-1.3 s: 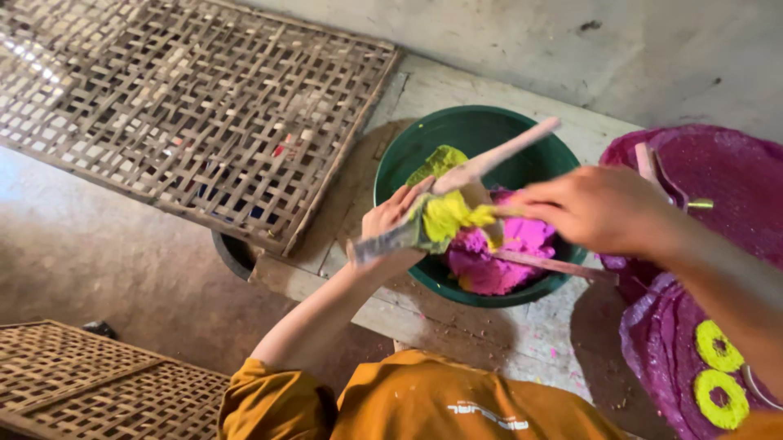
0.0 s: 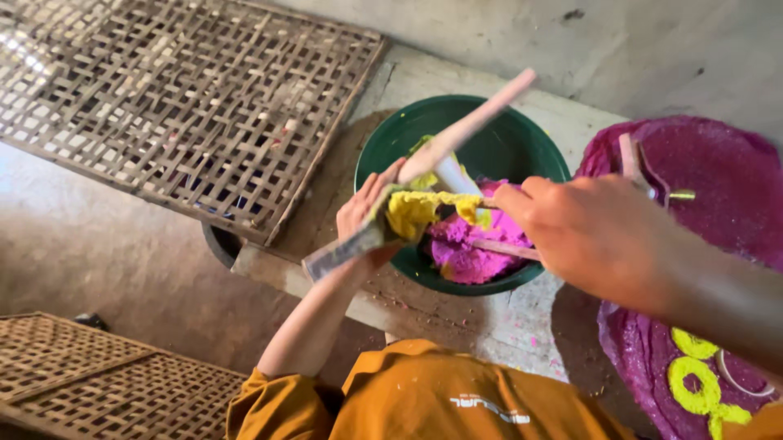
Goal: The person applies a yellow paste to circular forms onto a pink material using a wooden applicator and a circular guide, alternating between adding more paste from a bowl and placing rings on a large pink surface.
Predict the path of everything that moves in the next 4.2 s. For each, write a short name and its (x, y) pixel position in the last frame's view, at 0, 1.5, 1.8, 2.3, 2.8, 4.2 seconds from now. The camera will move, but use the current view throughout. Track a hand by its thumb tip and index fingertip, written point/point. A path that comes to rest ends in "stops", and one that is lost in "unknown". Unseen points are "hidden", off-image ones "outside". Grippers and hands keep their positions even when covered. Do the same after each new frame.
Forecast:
wooden dough press with brass nozzle and yellow residue: (398, 205) (344, 144) (429, 169) (587, 300) (691, 377) outside
wooden spatula for yellow paste: (471, 202) (431, 233) (423, 221) (409, 201) stops
left hand: (415, 217)/(405, 176) (367, 170)/(345, 141) (424, 228)/(432, 201) (545, 323)/(557, 290) (670, 412)/(687, 406) outside
right hand: (544, 230)/(518, 206) (455, 255)/(443, 232) (493, 192)/(471, 165) (695, 364)/(722, 313) (737, 437)/outside outside

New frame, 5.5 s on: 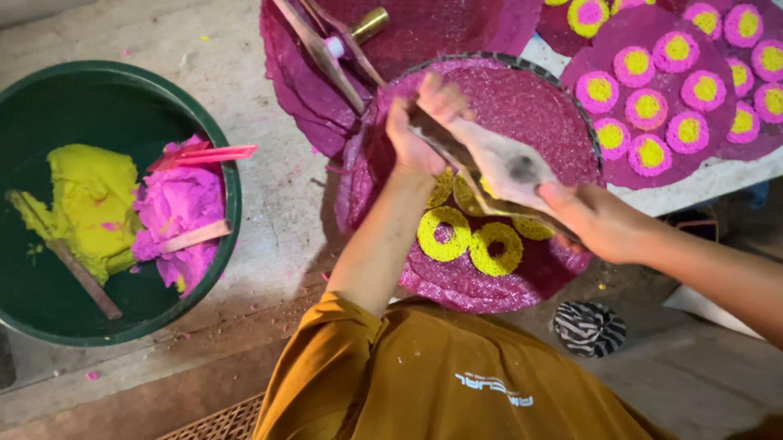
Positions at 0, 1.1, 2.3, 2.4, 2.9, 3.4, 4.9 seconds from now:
wooden dough press with brass nozzle and yellow residue: (504, 177) (708, 226) (509, 196) (465, 202) (418, 160) (424, 138) (673, 247)
thin circular guide ring: (489, 208) (489, 208) (419, 180) (405, 185) (405, 185) (405, 185) (445, 142)
left hand: (414, 92)/(427, 96) (424, 86)/(415, 71) (398, 182)/(411, 140) (356, 132)/(402, 114) (281, 84)/(319, 107) (308, 63)/(332, 89) (450, 172)/(456, 85)
right hand: (550, 186)/(564, 236) (769, 313)/(654, 241) (563, 240)/(521, 257) (523, 219)/(503, 256) (454, 169)/(479, 201) (456, 156)/(469, 156) (689, 316)/(626, 265)

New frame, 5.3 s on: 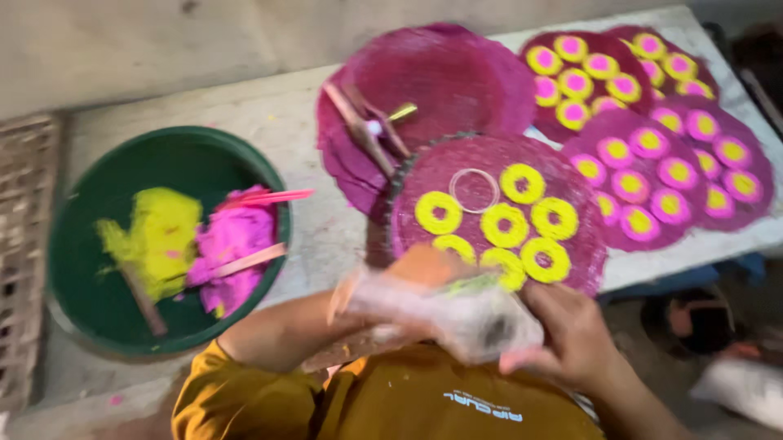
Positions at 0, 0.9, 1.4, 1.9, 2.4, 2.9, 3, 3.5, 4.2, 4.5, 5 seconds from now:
wooden dough press with brass nozzle and yellow residue: (459, 312) outside (14, 329) (45, 304) (54, 298) (47, 306) (58, 317) (95, 307) (70, 323) (62, 321) (26, 325)
wooden spatula for yellow paste: (137, 291) (137, 291) (137, 291) (161, 291) (182, 291) (153, 272) (138, 279) (62, 334) (53, 349) (19, 345) outside
left hand: (474, 324)/(498, 289) outside/(159, 438) (55, 376)/(67, 350) (88, 305)/(52, 292) (84, 291)/(41, 279) (72, 308)/(10, 282) (93, 316)/(45, 285) (70, 317)/(90, 281) (86, 328)/(73, 292) (99, 330)/(47, 292) (71, 331)/outside
right hand: (526, 370)/(528, 304) outside/(212, 408) (78, 287)/(55, 266) (174, 241)/(173, 230) (187, 308)/(181, 297) (158, 287)/(161, 284) (138, 275)/(141, 273) (101, 332)/(82, 321) (101, 336)/(93, 323) (60, 345)/(54, 332) (44, 335)/(39, 320)

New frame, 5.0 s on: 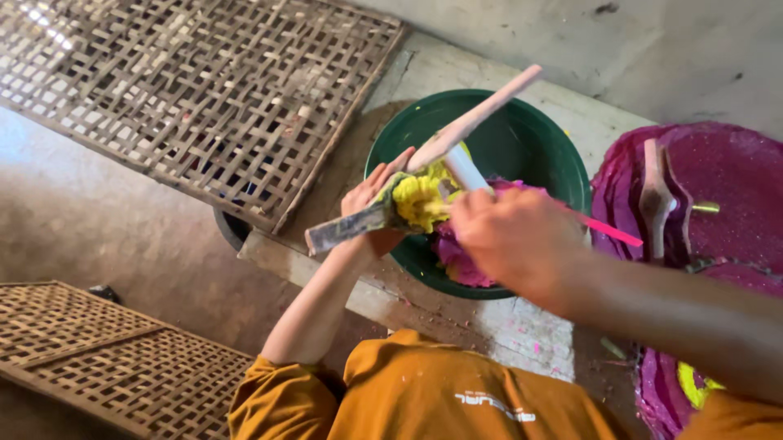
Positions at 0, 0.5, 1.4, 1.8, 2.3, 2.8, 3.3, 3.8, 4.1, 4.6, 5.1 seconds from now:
wooden dough press with brass nozzle and yellow residue: (406, 189) (369, 167) (326, 128) (493, 193) (621, 345) (718, 358) outside (750, 392) outside (774, 324) (782, 320)
wooden spatula for yellow paste: (445, 202) (420, 160) (413, 211) stops
round tray lined with pink mesh: (710, 361) (710, 361) (710, 361) (710, 361) (710, 361) (710, 361) (727, 375) (740, 357) stops
left hand: (424, 214)/(412, 150) (390, 178)/(366, 143) (331, 128)/(313, 117) (458, 243)/(473, 220) (594, 352)/(621, 320) (688, 381)/(733, 356) (623, 258)/(639, 243) (732, 288)/(750, 277) outside (712, 220)/(730, 231) (734, 219)/(745, 231)
right hand: (479, 224)/(477, 209) (472, 213)/(456, 170) (437, 232)/(427, 211) (578, 167)/(535, 115) (672, 393)/(701, 385) outside/(713, 387) outside outside/(712, 436) outside/(767, 407) outside/(775, 410) outside/(774, 375)

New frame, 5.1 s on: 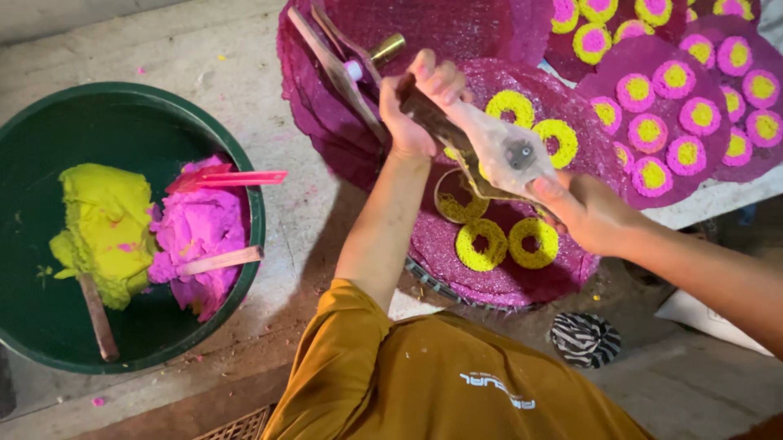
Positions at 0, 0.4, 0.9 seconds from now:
wooden dough press with brass nozzle and yellow residue: (499, 156) (511, 176) (650, 209)
thin circular guide ring: (461, 196) (461, 196) (479, 211)
left hand: (400, 76)/(419, 81) (417, 100)/(438, 95) (468, 241)/(476, 172)
right hand: (539, 180)/(532, 203) (557, 197)/(566, 243) (727, 278)/(620, 246)

